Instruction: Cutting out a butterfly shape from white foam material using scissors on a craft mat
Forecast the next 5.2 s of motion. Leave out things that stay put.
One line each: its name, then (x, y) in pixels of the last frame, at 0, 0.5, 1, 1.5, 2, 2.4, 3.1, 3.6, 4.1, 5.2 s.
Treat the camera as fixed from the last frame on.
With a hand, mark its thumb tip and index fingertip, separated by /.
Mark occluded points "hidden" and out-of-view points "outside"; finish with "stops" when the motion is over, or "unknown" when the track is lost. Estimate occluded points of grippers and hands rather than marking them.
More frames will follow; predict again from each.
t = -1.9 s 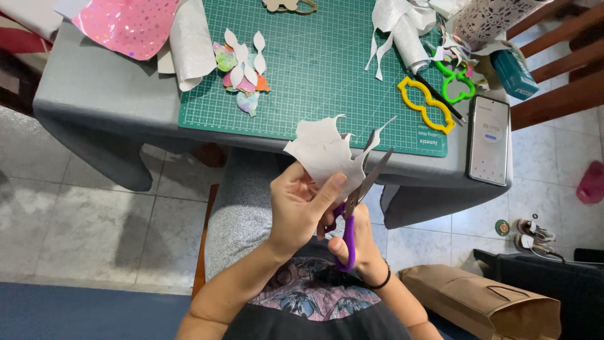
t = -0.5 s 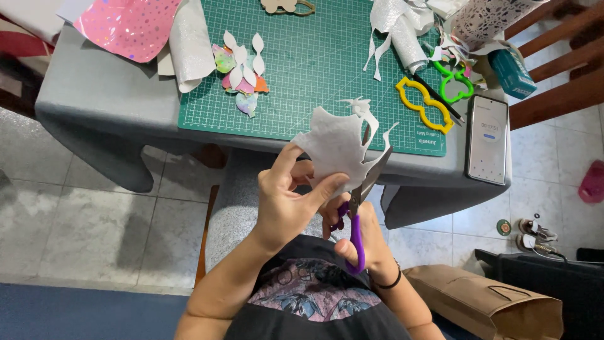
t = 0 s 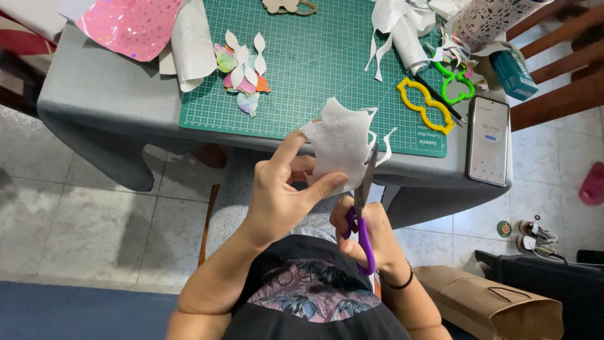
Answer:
purple-handled scissors: (360, 208) (364, 208) (371, 211) (374, 207) (384, 201) (390, 198) (369, 200) (360, 202) (361, 204) (365, 204)
white foam piece: (342, 146) (350, 147) (354, 146) (359, 146) (364, 145) (364, 144) (356, 145) (349, 153) (349, 154) (355, 166)
left hand: (346, 178)/(320, 134) (351, 181)/(334, 118) (350, 184)/(342, 111) (350, 183)/(350, 107) (353, 185)/(358, 104) (356, 185)/(362, 103) (355, 174)/(342, 118) (353, 171)/(329, 183) (353, 172)/(330, 188) (357, 166)/(339, 181)
right hand: (338, 251)/(341, 234) (353, 249)/(350, 239) (362, 251)/(365, 236) (368, 247)/(372, 227) (379, 244)/(394, 224) (384, 241)/(403, 218) (356, 240)/(359, 231) (337, 242)/(336, 225) (331, 238)/(335, 231) (341, 239)/(335, 223)

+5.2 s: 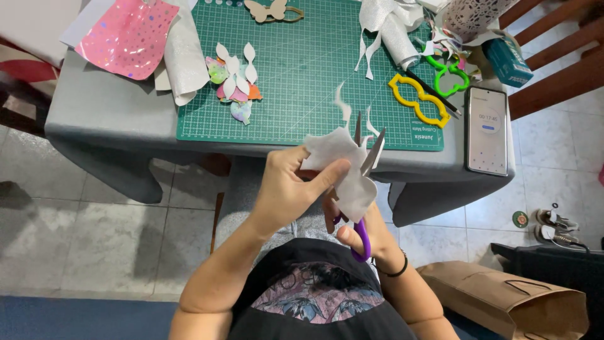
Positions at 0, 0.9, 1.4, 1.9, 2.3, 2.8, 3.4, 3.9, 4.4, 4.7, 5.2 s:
purple-handled scissors: (357, 203) (352, 202) (354, 202) (354, 203) (359, 207) (361, 209) (365, 214) (364, 211) stops
white foam piece: (342, 166) (349, 177) (347, 177) (345, 181) (352, 187) (354, 190) (348, 188) (343, 177) stops
left hand: (344, 166)/(328, 182) (352, 175)/(338, 196) (353, 176)/(340, 199) (357, 169)/(345, 192) (363, 177)/(350, 190) (362, 182)/(346, 199) (354, 180)/(342, 188) (351, 178)/(339, 176) (360, 180)/(349, 183) (358, 180)/(349, 184) (355, 180)/(349, 179)
right hand: (333, 239)/(329, 223) (319, 226)/(319, 209) (330, 230)/(324, 219) (319, 242)/(329, 222) (328, 254)/(329, 223) (325, 251)/(326, 226) (337, 252)/(341, 248) (337, 243)/(340, 240) (336, 243)/(334, 230) (338, 245)/(335, 229) (345, 248)/(352, 236)

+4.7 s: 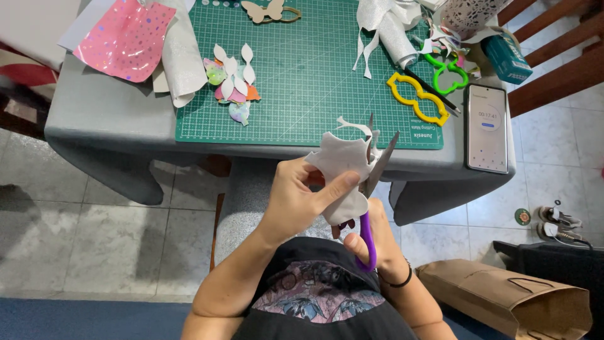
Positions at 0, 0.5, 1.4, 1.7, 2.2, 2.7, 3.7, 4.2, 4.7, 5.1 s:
purple-handled scissors: (363, 204) (365, 206) (367, 202) (371, 204) (374, 186) (363, 173) (371, 171) (379, 169) (364, 166) (354, 169)
white foam piece: (342, 172) (339, 172) (341, 169) (343, 167) (343, 142) (346, 128) (342, 125) (344, 123) (342, 130) (341, 130)
left hand: (356, 178)/(347, 183) (353, 179)/(347, 178) (358, 179)/(343, 189) (345, 176)/(331, 186) (346, 153)/(336, 159) (359, 142)/(352, 143) (354, 137)/(347, 136) (355, 141)/(349, 136) (362, 137)/(349, 146) (350, 137)/(339, 149)
right hand: (337, 244)/(334, 228) (344, 247)/(351, 235) (352, 249)/(342, 218) (358, 246)/(360, 231) (357, 218)/(369, 212) (335, 198)/(343, 194) (351, 207)/(363, 194) (365, 208)/(379, 195) (350, 211)/(340, 188) (334, 204)/(328, 176)

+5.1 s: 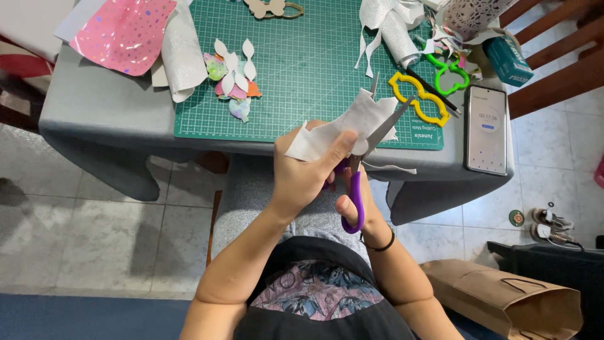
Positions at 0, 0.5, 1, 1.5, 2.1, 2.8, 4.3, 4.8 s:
purple-handled scissors: (355, 168) (356, 168) (359, 166) (369, 170) (379, 170) (354, 167) (365, 169) (367, 165)
white foam piece: (343, 128) (340, 131) (340, 131) (336, 133) (334, 133) (332, 139) (335, 131) (337, 132)
left hand: (352, 135)/(341, 147) (352, 134)/(343, 143) (359, 135)/(347, 154) (359, 135)/(345, 142) (359, 143)/(353, 135) (353, 135)/(347, 139) (369, 129)/(359, 122) (374, 126)/(364, 127)
right hand: (334, 202)/(328, 174) (331, 205)/(332, 193) (339, 204)/(333, 182) (352, 211)/(360, 195) (364, 213)/(380, 198) (327, 198)/(323, 170) (334, 199)/(344, 194) (336, 194)/(336, 184)

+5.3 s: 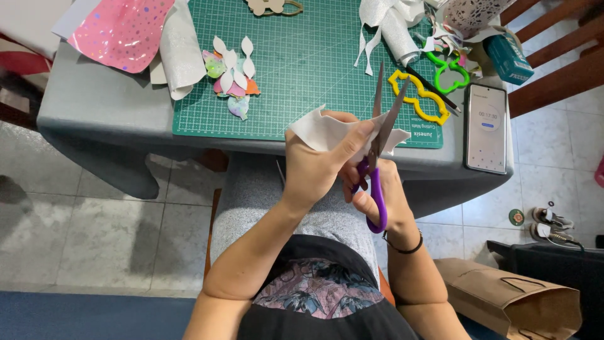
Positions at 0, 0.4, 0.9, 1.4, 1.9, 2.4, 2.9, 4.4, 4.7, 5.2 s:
purple-handled scissors: (373, 165) (381, 164) (398, 92) (398, 106) (364, 173) (355, 171) (357, 174) (367, 182) (367, 180) (372, 183)
white foam piece: (338, 130) (338, 126) (333, 74) (362, 85) (346, 95) (362, 97) (367, 99) (372, 109) (376, 117) (378, 121)
left hand: (370, 127)/(361, 128) (373, 126)/(360, 128) (357, 82)/(352, 78) (351, 102)/(344, 80) (356, 109)/(354, 110) (361, 127)/(350, 137) (359, 133)/(350, 149) (361, 142)/(360, 139) (362, 147)/(362, 151) (362, 149)/(361, 153)
right hand: (347, 202)/(349, 187) (356, 195)/(366, 186) (373, 110)/(383, 125) (359, 124)/(364, 122) (338, 202)/(342, 188) (328, 197)/(333, 185) (329, 201)/(333, 186) (339, 208)/(347, 200) (342, 218)/(345, 198) (350, 216)/(359, 205)

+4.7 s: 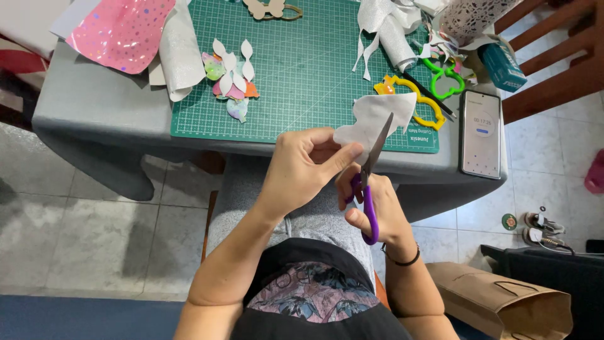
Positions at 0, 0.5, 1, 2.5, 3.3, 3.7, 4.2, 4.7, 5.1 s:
purple-handled scissors: (365, 182) (370, 186) (370, 183) (386, 182) (364, 186) stops
white foam piece: (375, 121) (377, 124) (378, 133) (378, 137) (372, 142) (371, 141) (368, 141) (374, 146) (374, 147)
right hand: (340, 220)/(343, 200) (348, 218)/(357, 207) (348, 220)/(354, 203) (368, 217)/(388, 204) (335, 225)/(340, 207) (335, 215)/(341, 205) (333, 215)/(341, 207) (341, 216)/(336, 201) (339, 216)/(331, 193)

